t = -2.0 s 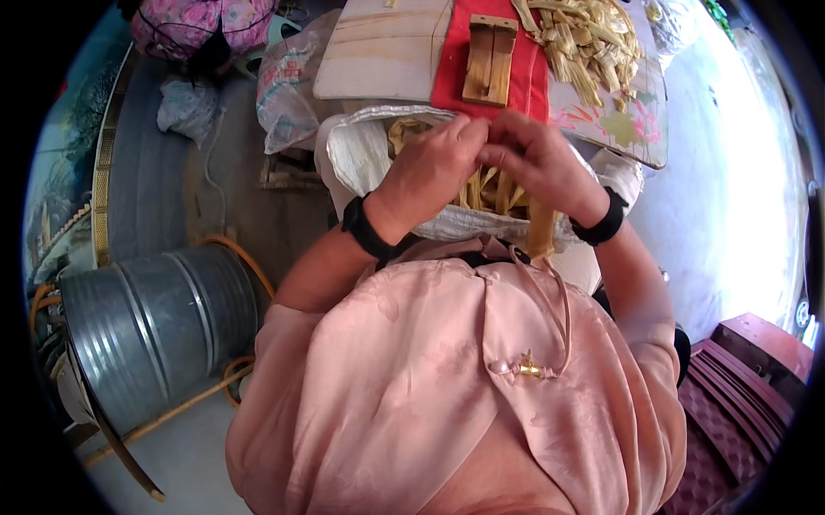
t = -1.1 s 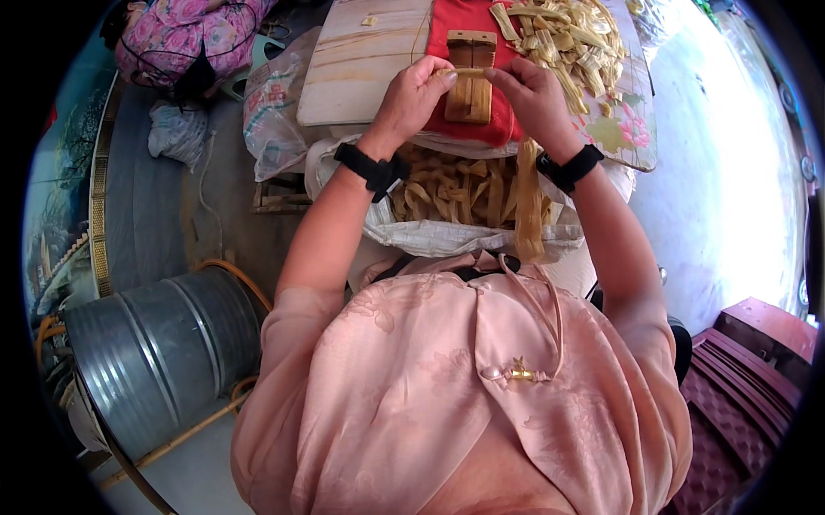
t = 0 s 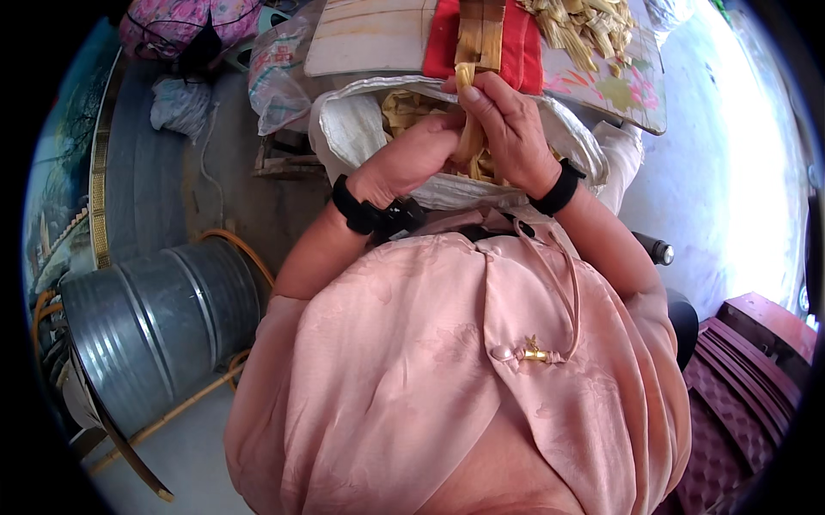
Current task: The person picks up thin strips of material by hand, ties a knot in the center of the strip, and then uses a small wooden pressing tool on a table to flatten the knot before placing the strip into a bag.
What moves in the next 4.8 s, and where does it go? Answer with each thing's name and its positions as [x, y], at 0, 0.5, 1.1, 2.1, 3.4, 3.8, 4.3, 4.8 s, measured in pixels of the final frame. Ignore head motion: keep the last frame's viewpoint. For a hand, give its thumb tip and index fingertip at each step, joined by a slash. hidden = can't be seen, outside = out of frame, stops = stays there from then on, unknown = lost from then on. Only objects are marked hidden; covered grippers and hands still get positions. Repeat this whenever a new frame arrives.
yellow tofu skin strip: [468, 109] [450, 96] [411, 158] [469, 97] [423, 93] [444, 117] [453, 117] [469, 110]
left hand: [473, 138]/[487, 131] [443, 98]/[453, 75] [425, 78]/[435, 73] [423, 89]/[429, 61] [372, 50]/[400, 65] [404, 66]/[420, 74] [466, 148]/[471, 148] [454, 106]/[464, 90]
right hand: [470, 91]/[459, 90] [452, 97]/[459, 92] [435, 160]/[431, 150] [513, 99]/[506, 106] [460, 130]/[452, 142] [482, 137]/[480, 150] [455, 124]/[458, 114] [473, 102]/[469, 106]

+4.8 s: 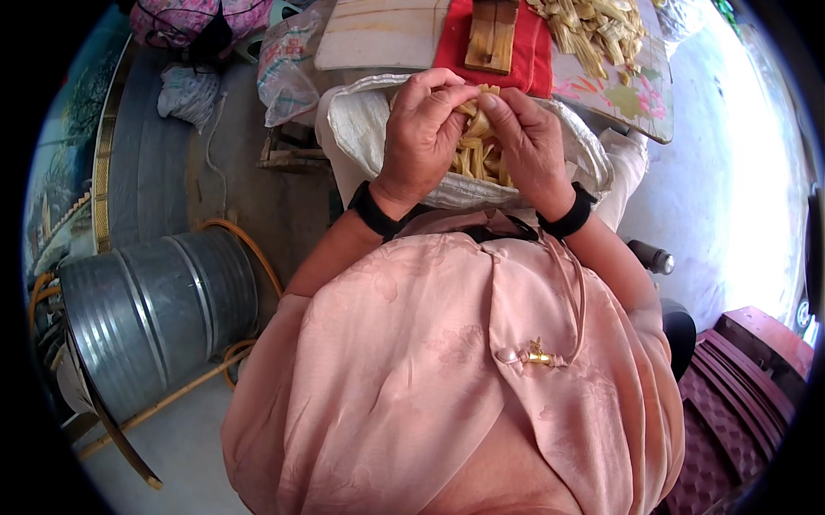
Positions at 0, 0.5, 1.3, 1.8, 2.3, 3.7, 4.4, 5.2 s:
yellow tofu skin strip: [477, 111] [469, 106] [479, 87] [475, 101] [461, 92] [512, 49] [493, 49] [489, 48]
left hand: [462, 106]/[472, 90] [463, 104]/[462, 90] [475, 102]/[476, 91] [450, 96]/[453, 62] [459, 84]/[460, 77] [490, 51]/[499, 59] [478, 48]/[484, 44] [467, 43]/[462, 40]
right hand: [481, 103]/[477, 107] [473, 127]/[484, 119] [496, 97]/[493, 100] [514, 90]/[515, 102] [470, 104]/[478, 96] [520, 40]/[509, 38] [512, 43]/[506, 41] [512, 44]/[509, 48]

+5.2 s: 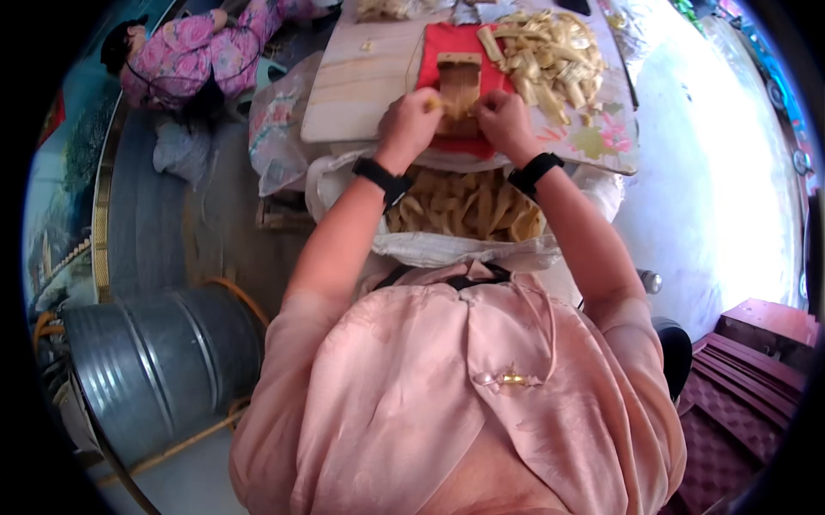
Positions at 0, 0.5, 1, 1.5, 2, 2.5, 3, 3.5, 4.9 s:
yellow tofu skin strip: [456, 109] [415, 159] hidden hidden hidden hidden hidden hidden hidden
yellow tofu skin strip: hidden hidden [484, 209] [458, 184] [579, 190] [477, 178] [454, 145] [451, 169] [449, 163]
left hand: [436, 108]/[431, 105] [426, 158]/[428, 144] [439, 274]/[445, 250] [435, 212]/[427, 194] [429, 145]/[433, 152] [389, 158]/[414, 115] [429, 162]/[444, 163] [445, 173]/[464, 178] [428, 167]/[427, 162]
right hand: [477, 103]/[475, 107] [533, 71]/[540, 44] [507, 221]/[500, 211] [485, 167]/[480, 184] [736, 156]/[714, 167] [491, 167]/[492, 128] [454, 165]/[445, 148] [444, 164]/[437, 175] [478, 159]/[458, 170]

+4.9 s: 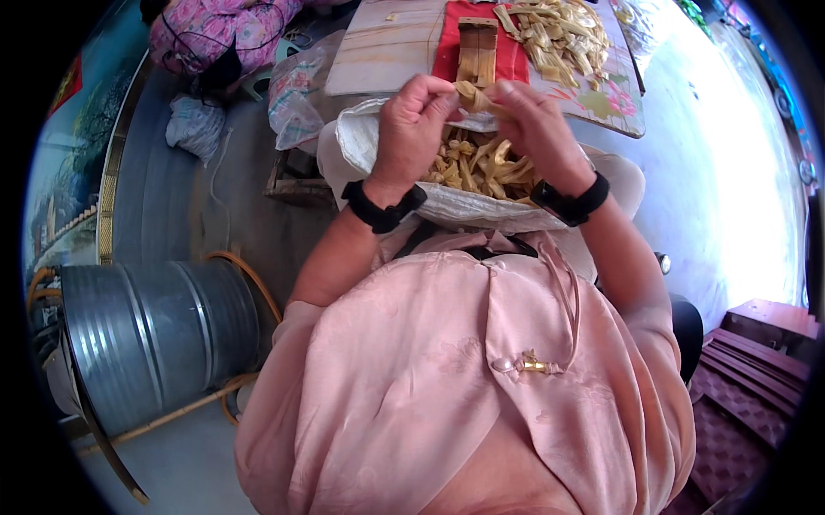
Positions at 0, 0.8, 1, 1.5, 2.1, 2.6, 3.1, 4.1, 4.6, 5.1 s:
yellow tofu skin strip: [473, 98] [462, 114] [477, 80] [478, 63] [444, 129] [458, 106] [460, 108] [468, 118] [477, 68] [498, 73]
left hand: [454, 96]/[454, 94] [453, 105]/[452, 101] [466, 78]/[469, 81] [465, 60]/[461, 63] [460, 112]/[481, 119] [447, 102]/[455, 88] [453, 94]/[460, 97] [451, 113]/[465, 100] [461, 63]/[465, 65] [456, 86]/[450, 81]
right hand: [501, 89]/[481, 101] [470, 118]/[470, 128] [493, 79]/[496, 93] [495, 57]/[498, 70] [456, 135]/[454, 125] [472, 94]/[466, 112] [472, 109]/[456, 111] [473, 120]/[475, 131] [496, 67]/[501, 82] [499, 78]/[505, 79]

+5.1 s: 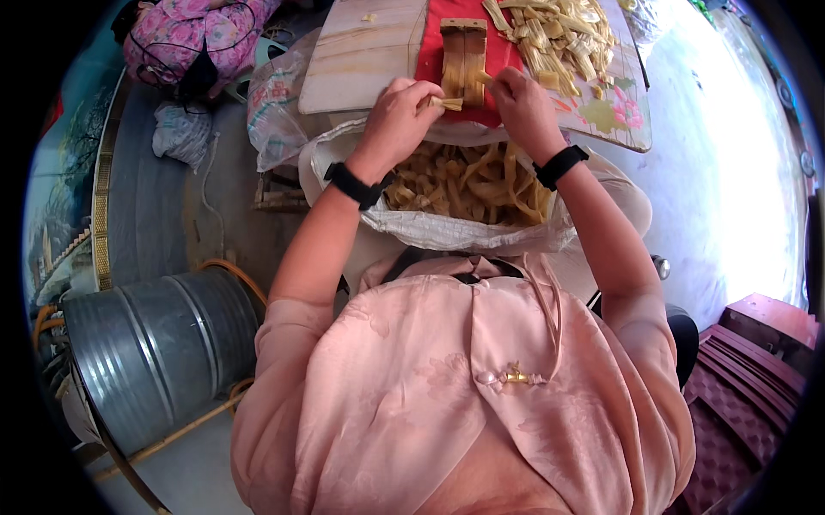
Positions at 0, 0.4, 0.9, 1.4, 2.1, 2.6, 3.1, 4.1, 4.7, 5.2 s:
yellow tofu skin strip: [487, 80] [440, 150] [450, 149] [448, 142] [463, 134] [428, 166] [445, 121] [484, 78] [439, 131] [458, 154]
left hand: [440, 99]/[433, 92] [442, 132]/[463, 138] [437, 138]/[446, 119] [444, 135]/[447, 121] [443, 141]/[438, 110] [419, 146]/[413, 143] [426, 111]/[427, 102] [442, 122]/[446, 108] [453, 165]/[476, 193] [461, 167]/[467, 169]
right hand: [489, 87]/[496, 87] [433, 192]/[432, 180] [459, 132]/[454, 151] [460, 148]/[445, 157] [496, 123]/[490, 136] [445, 188]/[450, 185] [463, 129]/[466, 132] [492, 86]/[497, 85] [466, 153]/[455, 133] [460, 147]/[463, 148]

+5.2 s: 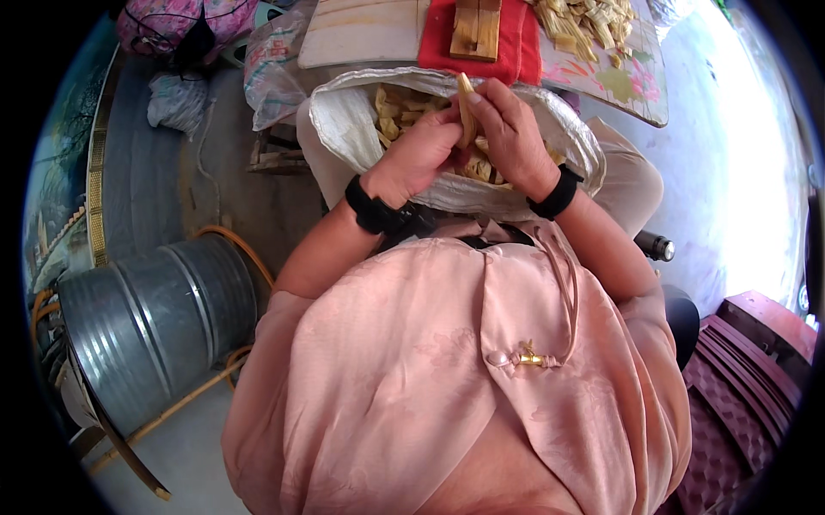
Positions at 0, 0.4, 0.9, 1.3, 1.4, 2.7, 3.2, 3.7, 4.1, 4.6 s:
yellow tofu skin strip: [467, 109] [471, 121] [452, 89] [448, 91] [444, 104] [459, 170] [449, 111] [474, 36] [478, 28] [486, 46]
left hand: [469, 124]/[476, 126] [463, 81]/[497, 46] [440, 88]/[447, 73] [437, 94]/[439, 62] [435, 92]/[440, 71] [436, 183]/[428, 174] [416, 111]/[429, 90] [456, 38]/[460, 32] [453, 26]/[451, 27] [430, 34]/[445, 29]
right hand: [470, 101]/[473, 104] [503, 82]/[483, 83] [464, 105]/[464, 84] [465, 96]/[449, 87] [465, 110]/[448, 106] [468, 181]/[472, 181] [473, 118]/[479, 122] [498, 36]/[500, 56] [493, 25]/[501, 35] [472, 54]/[464, 65]

